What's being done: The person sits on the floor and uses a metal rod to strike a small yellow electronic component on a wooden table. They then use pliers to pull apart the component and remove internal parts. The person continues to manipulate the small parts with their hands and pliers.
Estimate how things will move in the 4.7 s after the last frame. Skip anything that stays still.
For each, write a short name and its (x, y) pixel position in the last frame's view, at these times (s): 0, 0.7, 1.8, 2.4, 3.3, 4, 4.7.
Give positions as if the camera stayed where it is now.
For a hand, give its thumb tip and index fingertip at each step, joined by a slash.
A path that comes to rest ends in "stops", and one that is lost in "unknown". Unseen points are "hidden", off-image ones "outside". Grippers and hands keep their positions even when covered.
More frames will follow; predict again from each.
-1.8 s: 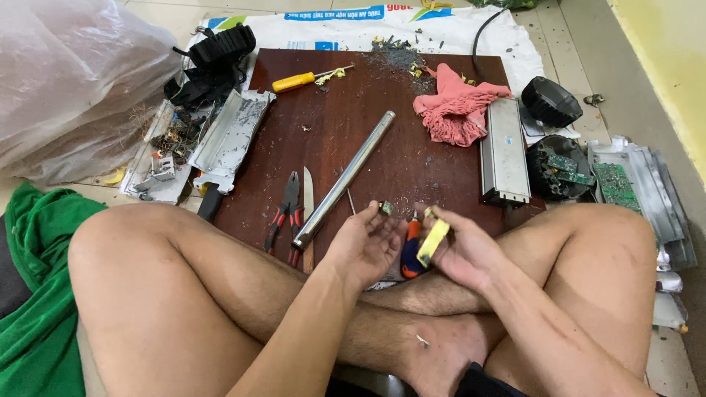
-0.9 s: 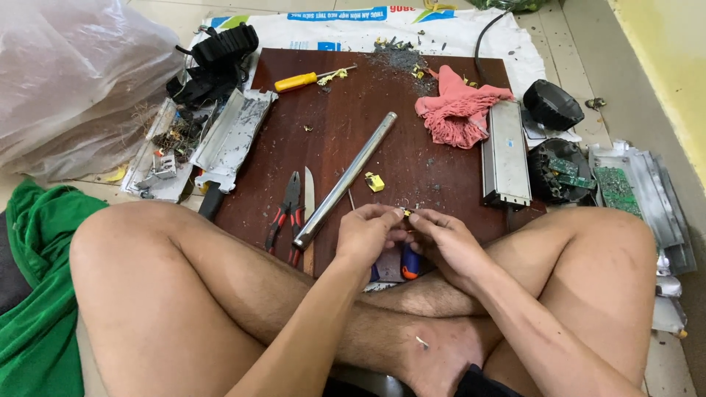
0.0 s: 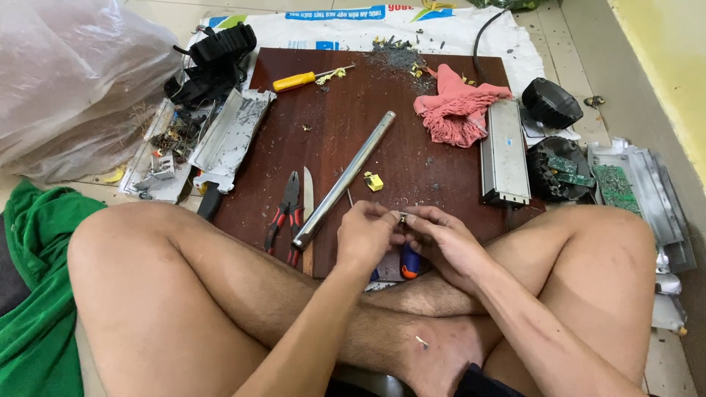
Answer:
small yellow and grey transformer component: (403, 218) (405, 217) (426, 202) (427, 202) (415, 211) (434, 201) (429, 205)
thin screwdriver with dark blue handle: (361, 234) (361, 234) (392, 253) (389, 255) (402, 232) (365, 235) (365, 235)
left hand: (394, 216)/(390, 216) (397, 218)/(392, 224) (391, 261)/(395, 238) (385, 259)/(392, 240) (395, 240)/(399, 226) (418, 250)/(403, 232) (332, 209)/(327, 197)
right hand: (414, 219)/(406, 214) (418, 214)/(412, 215) (431, 207)/(428, 201) (430, 206)/(429, 200) (419, 213)/(419, 210) (443, 205)/(437, 198) (442, 204)/(440, 205)

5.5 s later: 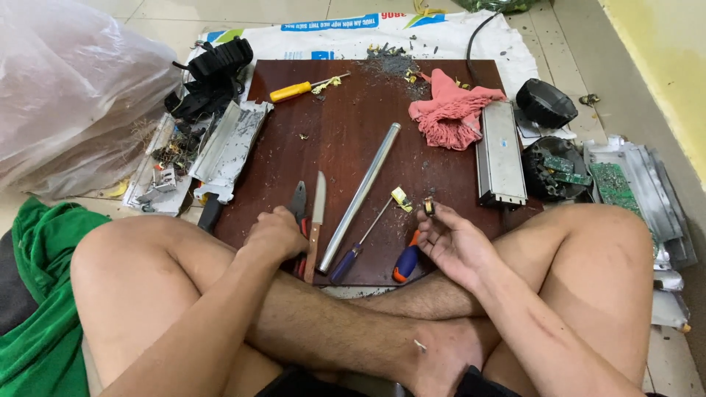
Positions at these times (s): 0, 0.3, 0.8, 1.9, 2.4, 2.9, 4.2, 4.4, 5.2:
small yellow and grey transformer component: (428, 206) (433, 204) (437, 203) (426, 203) (430, 194) (421, 197) (420, 213) (415, 184) (417, 171)
pliers with red and black handles: (293, 216) (296, 217) (316, 215) (388, 214) (395, 217) (395, 225) (391, 234) (396, 218) (408, 211)
left hand: (313, 246)/(277, 213) (312, 248)/(281, 220) (319, 238)/(302, 223) (378, 246)/(368, 211) (392, 254)/(378, 197) (392, 249)/(371, 226) (395, 249)/(372, 238) (402, 231)/(379, 221) (415, 229)/(406, 232)
right hand: (437, 209)/(432, 207) (442, 208)/(439, 204) (446, 200)/(427, 208) (436, 206)/(429, 198) (444, 202)/(441, 198) (434, 208)/(431, 201) (427, 224)/(422, 218) (421, 250)/(413, 223) (383, 287)/(392, 238)

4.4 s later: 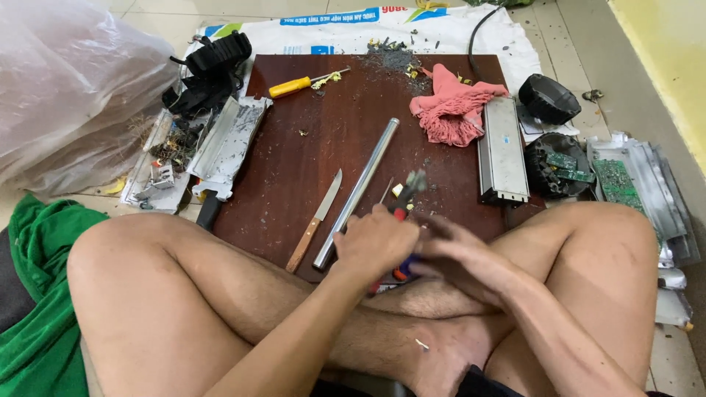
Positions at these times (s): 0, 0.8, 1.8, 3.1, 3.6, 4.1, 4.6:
small yellow and grey transformer component: (416, 180) (418, 167) (402, 219) (422, 215) (414, 232) (417, 219) (409, 224)
pliers with red and black handles: (397, 215) (409, 208) (318, 201) (304, 210) stops
left hand: (403, 228)/(379, 217) (416, 226)/(407, 228) (334, 205)/(309, 187) (416, 221)/(416, 207) (401, 221)/(399, 223) (399, 210)/(397, 206) (409, 232)/(408, 217)
right hand: (422, 247)/(414, 219) (384, 284)/(392, 234) (416, 221)/(407, 223) (433, 218)/(420, 223) (422, 227)/(414, 237) (432, 219)/(416, 224) (418, 216)/(416, 228)

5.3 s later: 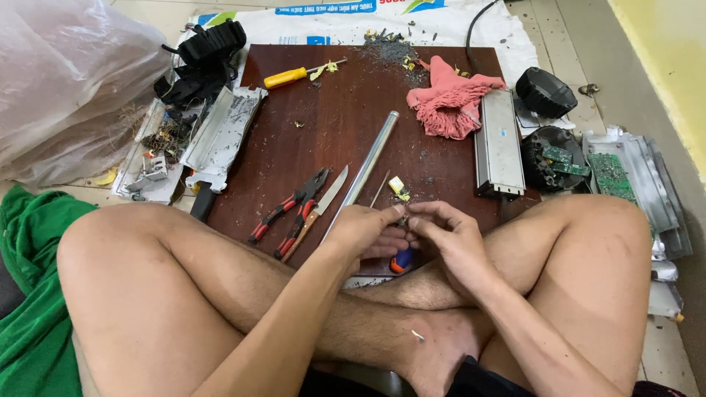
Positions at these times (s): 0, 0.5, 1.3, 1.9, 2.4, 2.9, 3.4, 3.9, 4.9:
small yellow and grey transformer component: (403, 222) (398, 226) (403, 229) (422, 207) (418, 207) (424, 202) (419, 203) (418, 207) (436, 158)
pliers with red and black handles: (299, 202) (299, 202) (299, 202) (299, 202) (299, 200) (356, 201) (379, 214) (380, 223) (416, 200)
left hand: (399, 207)/(399, 223) (395, 216)/(398, 218) (396, 222)/(398, 224) (378, 213)/(365, 217) (304, 213)/(284, 198) (345, 211)/(342, 199) (362, 236)/(362, 213) (365, 239)/(363, 226) (411, 228)/(397, 209)
right hand: (415, 221)/(409, 209) (408, 227)/(405, 223) (413, 223)/(417, 222) (421, 215)/(414, 206) (431, 205)/(425, 207) (432, 204)/(420, 195) (431, 212)/(430, 202) (430, 211)/(430, 202) (373, 282)/(382, 230)

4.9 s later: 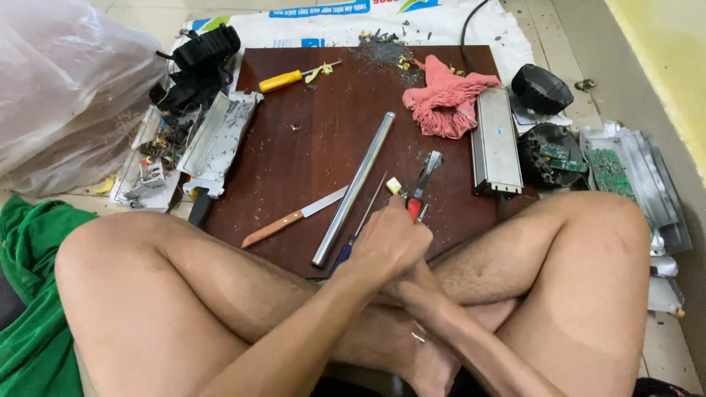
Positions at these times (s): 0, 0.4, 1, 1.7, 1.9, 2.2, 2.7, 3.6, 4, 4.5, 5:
small yellow and grey transformer component: (434, 160) (435, 180) (442, 188) (442, 208) (437, 221) (434, 221) (434, 219) (440, 211) (436, 215) (432, 221) (426, 223)
pliers with red and black handles: (415, 203) (403, 215) (407, 213) (402, 215) (395, 219) (394, 219) (396, 218) (399, 213) (397, 219) (395, 224) (390, 236)
left hand: (410, 231)/(396, 211) (398, 229)/(384, 213) (403, 238)/(393, 207) (388, 241)/(390, 195) (382, 243)/(389, 192) (382, 244)/(387, 190) (380, 244)/(386, 191) (380, 238)/(388, 184) (381, 244)/(385, 204) (381, 246)/(382, 211) (391, 250)/(375, 231)
right hand: (373, 285)/(381, 233) (448, 186)/(438, 181) (454, 198)/(445, 189) (460, 202)/(450, 205) (450, 216)/(445, 216) (449, 216)/(446, 215) (448, 214)/(445, 214) (458, 203)/(450, 207) (454, 208)/(450, 211) (444, 214)/(447, 221) (439, 210)/(437, 220)

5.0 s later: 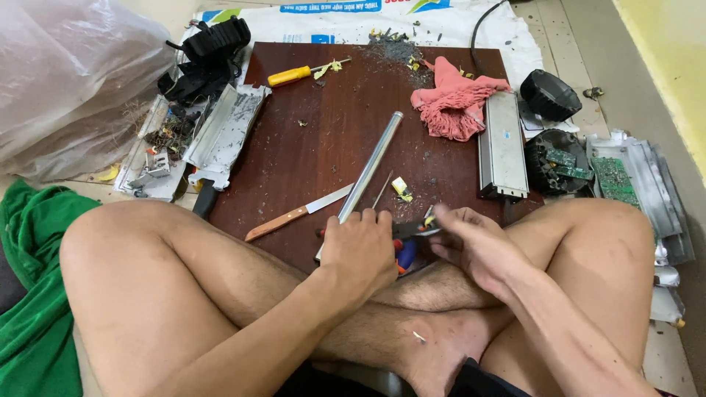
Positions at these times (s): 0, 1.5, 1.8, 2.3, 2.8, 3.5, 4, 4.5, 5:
small yellow and grey transformer component: (429, 222) (409, 170) (402, 193) (393, 228) (412, 214) (407, 212) (404, 223) (412, 214) (421, 206)
pliers with red and black handles: (393, 234) (392, 213) (397, 219) (291, 201) (301, 202) stops
left hand: (393, 247)/(377, 228) (398, 231)/(395, 222) (396, 235)/(393, 227) (303, 204)/(290, 185) (413, 225)/(406, 204) (406, 223)/(408, 202) (403, 234)/(396, 220) (417, 225)/(406, 211) (304, 220)/(287, 200)
right hand: (442, 209)/(440, 220) (440, 200)/(429, 188) (443, 203)/(433, 194) (390, 236)/(392, 216) (426, 214)/(416, 215) (418, 218)/(416, 210) (412, 224)/(412, 225) (424, 214)/(413, 215) (434, 206)/(421, 206)

